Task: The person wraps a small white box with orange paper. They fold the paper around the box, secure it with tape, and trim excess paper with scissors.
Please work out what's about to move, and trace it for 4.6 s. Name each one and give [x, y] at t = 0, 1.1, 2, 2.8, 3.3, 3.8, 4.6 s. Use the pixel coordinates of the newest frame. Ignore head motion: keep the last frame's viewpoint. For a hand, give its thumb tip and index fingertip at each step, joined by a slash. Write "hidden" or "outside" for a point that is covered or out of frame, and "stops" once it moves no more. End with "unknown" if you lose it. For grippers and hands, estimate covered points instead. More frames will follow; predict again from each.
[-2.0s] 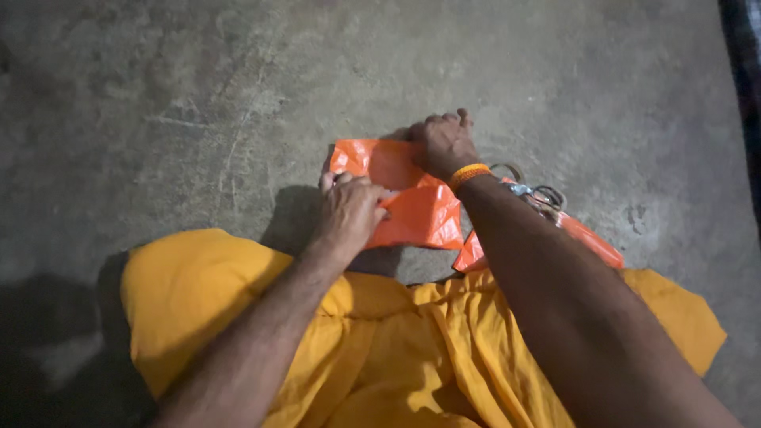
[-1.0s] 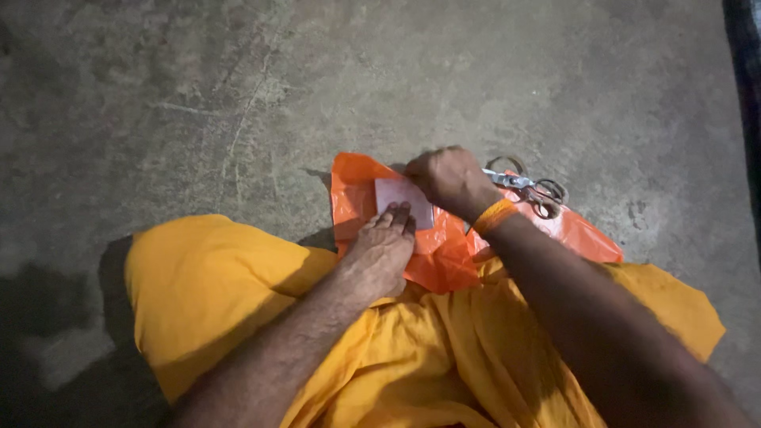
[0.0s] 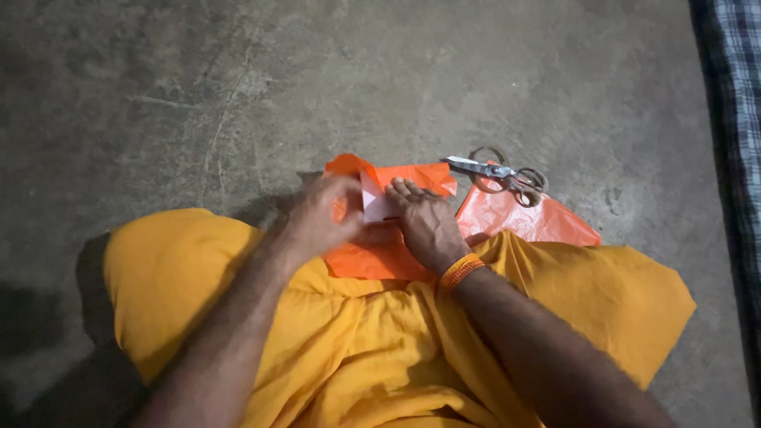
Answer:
left hand: [359, 216]/[356, 185] [294, 178]/[304, 170] [381, 222]/[384, 194] stops
right hand: [408, 215]/[393, 184] [406, 214]/[392, 193] [449, 171]/[451, 189] [501, 152]/[499, 157] [558, 172]/[556, 165] [524, 167]/[526, 157] [509, 163]/[515, 162]

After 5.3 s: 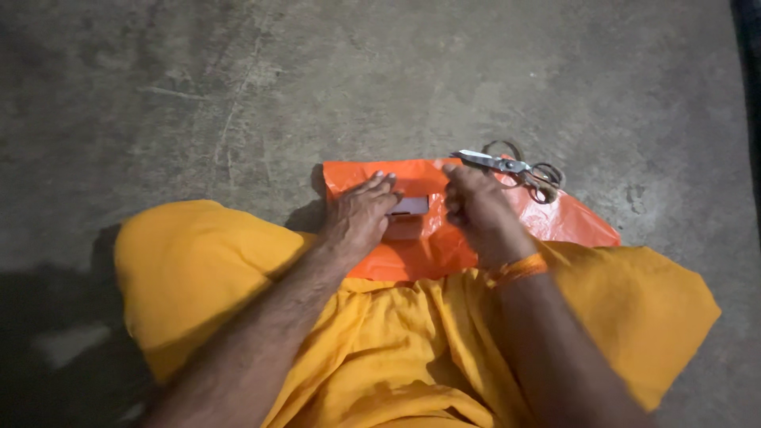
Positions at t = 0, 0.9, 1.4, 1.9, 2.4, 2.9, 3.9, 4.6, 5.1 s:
small piece of clear tape: [438, 165] [401, 196] [401, 197] [399, 199] [399, 198] [400, 198] hidden hidden hidden
left hand: [383, 214]/[395, 196] [381, 213]/[385, 158] [384, 207]/[386, 161] [386, 202]/[386, 161] [383, 209]/[388, 166] [384, 207]/[386, 183] [392, 214]/[394, 178] [382, 220]/[362, 213] [392, 195]/[365, 204]
right hand: [451, 168]/[458, 186] [408, 189]/[406, 208] [408, 192]/[404, 205] [408, 193]/[399, 203] [406, 193]/[399, 204] [407, 195]/[411, 211] [433, 176]/[436, 191] [403, 204]/[410, 203] [403, 203]/[415, 200]

